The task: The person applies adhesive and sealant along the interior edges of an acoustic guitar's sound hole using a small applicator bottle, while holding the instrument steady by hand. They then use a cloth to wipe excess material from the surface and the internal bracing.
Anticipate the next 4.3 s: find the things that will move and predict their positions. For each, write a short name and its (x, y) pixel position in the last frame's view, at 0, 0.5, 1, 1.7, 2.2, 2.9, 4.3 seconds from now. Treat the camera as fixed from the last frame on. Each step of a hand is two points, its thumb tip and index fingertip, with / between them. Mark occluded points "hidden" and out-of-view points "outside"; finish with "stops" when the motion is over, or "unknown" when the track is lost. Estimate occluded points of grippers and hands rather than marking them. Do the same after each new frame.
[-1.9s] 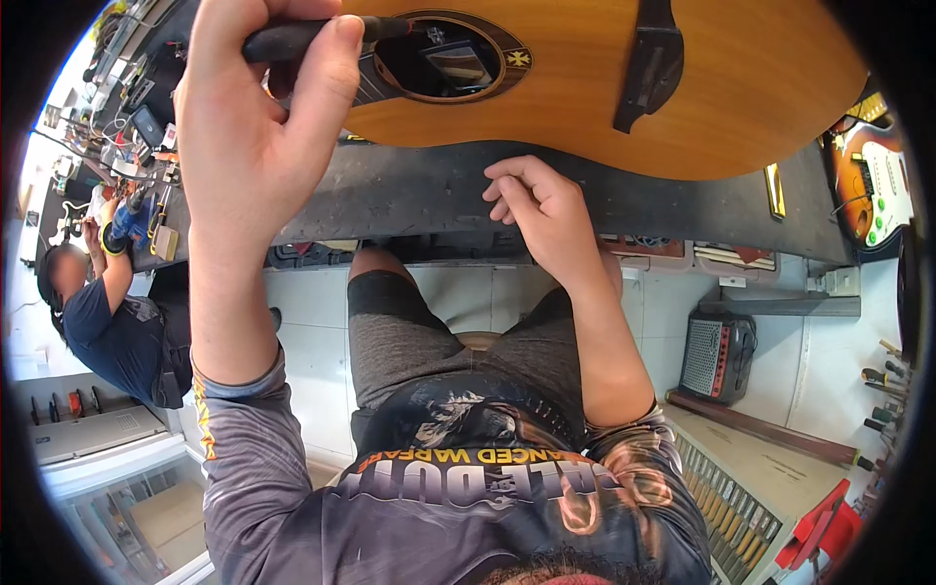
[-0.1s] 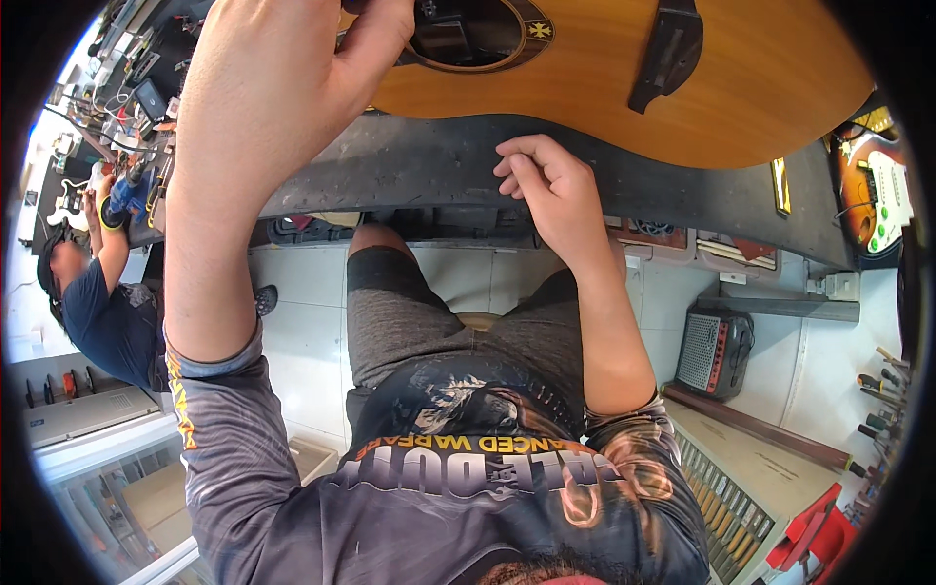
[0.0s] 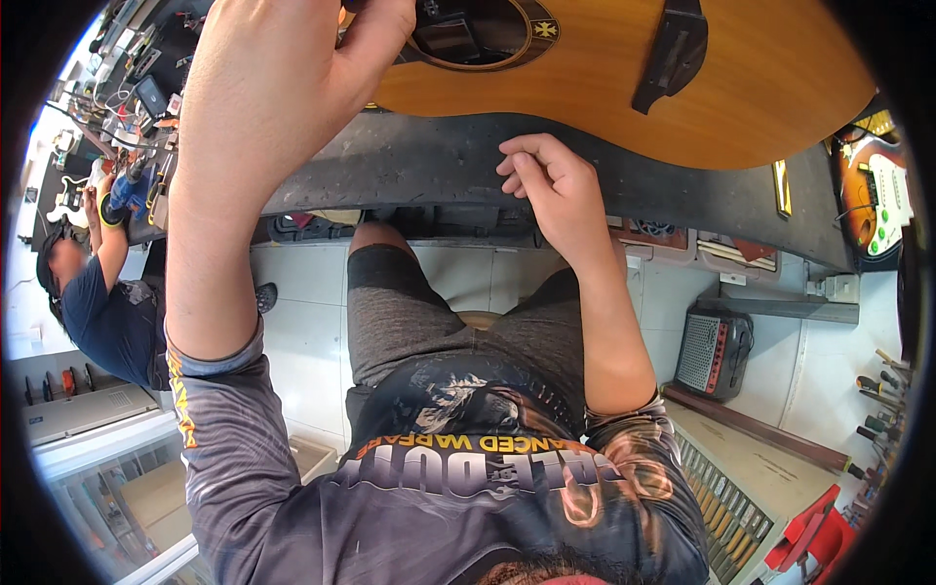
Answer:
black-handled inspection mirror: (427, 12) (425, 14) (417, 17) (405, 15) (387, 29) (384, 74) (430, 106)
left hand: outside outside outside outside (327, 24)/(287, 29) (323, 93)/(289, 108) (413, 159)/(375, 169)

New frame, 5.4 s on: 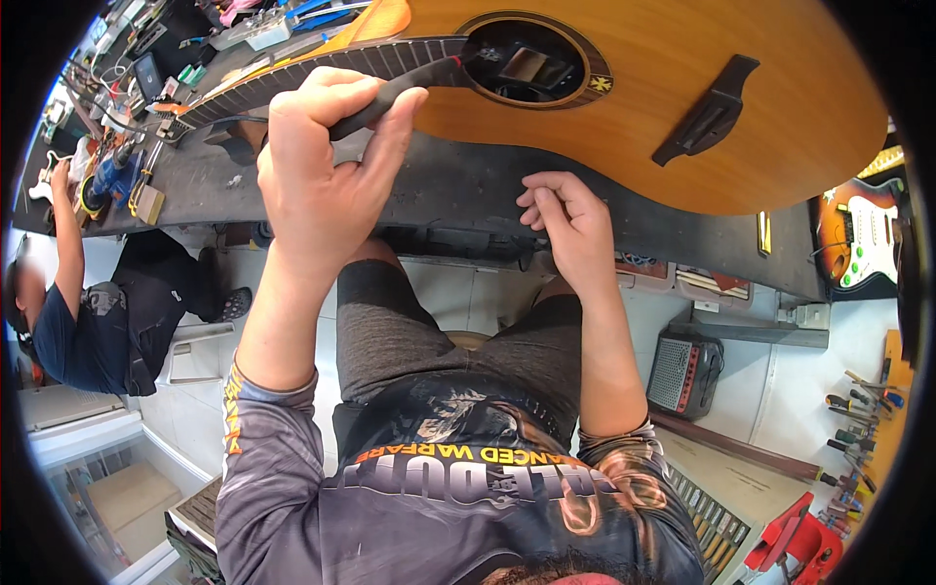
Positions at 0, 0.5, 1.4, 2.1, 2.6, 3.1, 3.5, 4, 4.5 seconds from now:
acoustic guitar: (626, 91) (626, 91) (626, 91) (626, 91) (626, 91) (626, 91) (626, 91) (583, 126) (564, 135)
black-handled inspection mirror: (436, 72) (489, 41) (588, 34) (592, 110) (567, 89) (571, 76) (568, 60) (549, 52) (543, 60)
left hand: (421, 103)/(363, 80) (467, 69)/(453, 22) (447, 31)/outside (520, 65)/(516, 44) (509, 94)/(508, 64) (509, 144)/(522, 116) (505, 151)/(512, 137) (502, 152)/(504, 147) (507, 167)/(501, 165)
right hand: (540, 186)/(527, 180) (614, 124)/(609, 105) (569, 76)/(583, 52) (580, 146)/(612, 120) (579, 113)/(579, 86) (575, 75)/(563, 50) (579, 62)/(583, 47) (570, 29)/(615, 57) (572, 38)/(593, 55)

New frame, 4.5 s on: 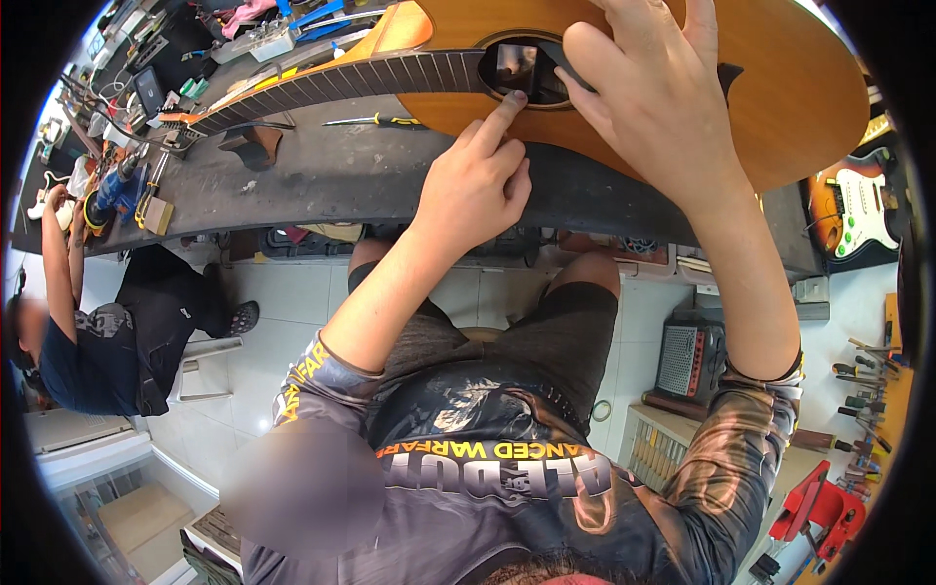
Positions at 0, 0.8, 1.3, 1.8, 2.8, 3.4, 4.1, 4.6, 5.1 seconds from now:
acoustic guitar: (573, 124) (541, 57) (540, 59) (550, 56) (546, 52) (544, 50) (541, 60) (538, 56) (526, 57)
black-handled inspection mirror: (556, 58) (544, 104) (556, 103) (558, 113) (563, 117) (563, 128) (564, 127) (554, 108) (561, 115)
small white glue bottle with blue tip: hidden hidden hidden hidden hidden (350, 60) (350, 63) (364, 94) (402, 179)
left hand: (518, 159)/(512, 158) (490, 174)/(499, 163) (404, 161)/(410, 147) (439, 66)/outside (367, 31)/outside (331, 64)/(328, 27) (354, 59)/(351, 54) outside (396, 197)/(403, 140)
right hand: (579, 39)/(598, 53) (568, 106)/(589, 105) (611, 108)/(622, 121) (568, 129)/(597, 135) (581, 138)/(575, 110) (582, 160)/(574, 127) (580, 171)/(578, 138) (579, 140)/(563, 99) (589, 155)/(586, 125)

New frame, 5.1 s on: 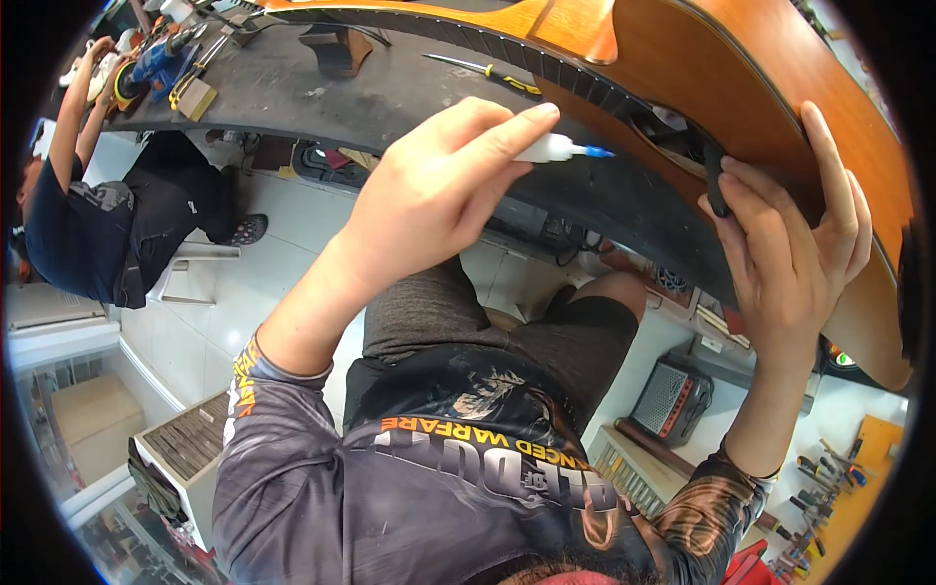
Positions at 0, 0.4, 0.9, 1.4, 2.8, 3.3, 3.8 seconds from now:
small white glue bottle with blue tip: (550, 148) (589, 131) (605, 137) stops
left hand: (514, 160)/(558, 108) (565, 147)/(581, 107) (568, 161)/(599, 118) (557, 159)/(596, 119) (550, 157)/(589, 123) (553, 153)/(590, 124) (562, 156)/(592, 128)

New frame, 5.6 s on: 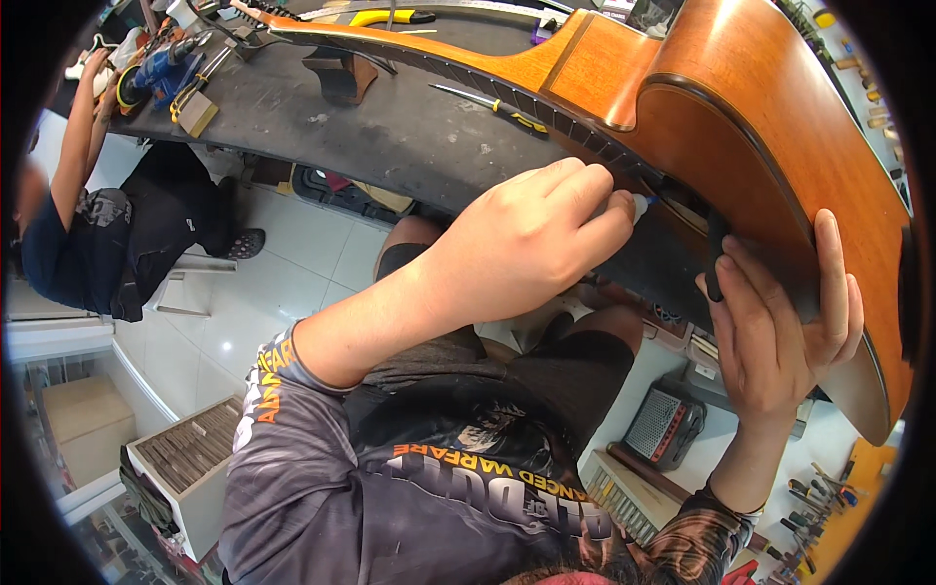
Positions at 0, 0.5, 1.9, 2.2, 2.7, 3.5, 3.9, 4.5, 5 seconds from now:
small white glue bottle with blue tip: (636, 206) (626, 196) (626, 193) (625, 188) (623, 190) (631, 200) (630, 196) (630, 200) (637, 202)
left hand: (587, 229)/(624, 197) (571, 213)/(609, 189) (569, 221)/(619, 191) (570, 216)/(612, 188) (565, 220)/(610, 191) (575, 241)/(616, 209) (576, 242)/(619, 208) (579, 238)/(618, 208) (590, 238)/(629, 213)

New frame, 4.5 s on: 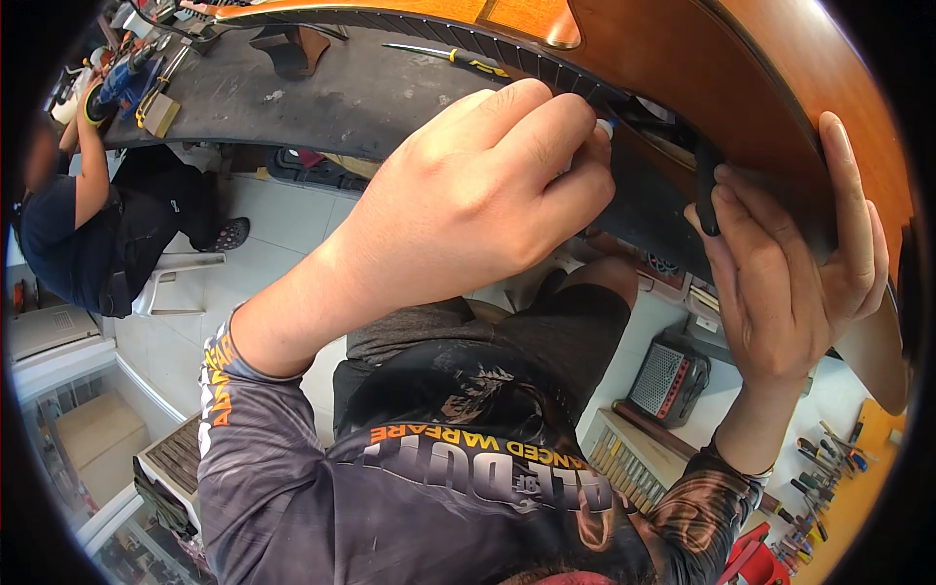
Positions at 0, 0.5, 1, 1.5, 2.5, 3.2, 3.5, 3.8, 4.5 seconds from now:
left hand: (548, 177)/(588, 140) (560, 177)/(602, 144) (557, 179)/(597, 148) (554, 169)/(591, 145) (541, 164)/(580, 160) (542, 178)/(587, 162) (540, 175)/(590, 155) (546, 172)/(594, 146) (566, 163)/(624, 139)

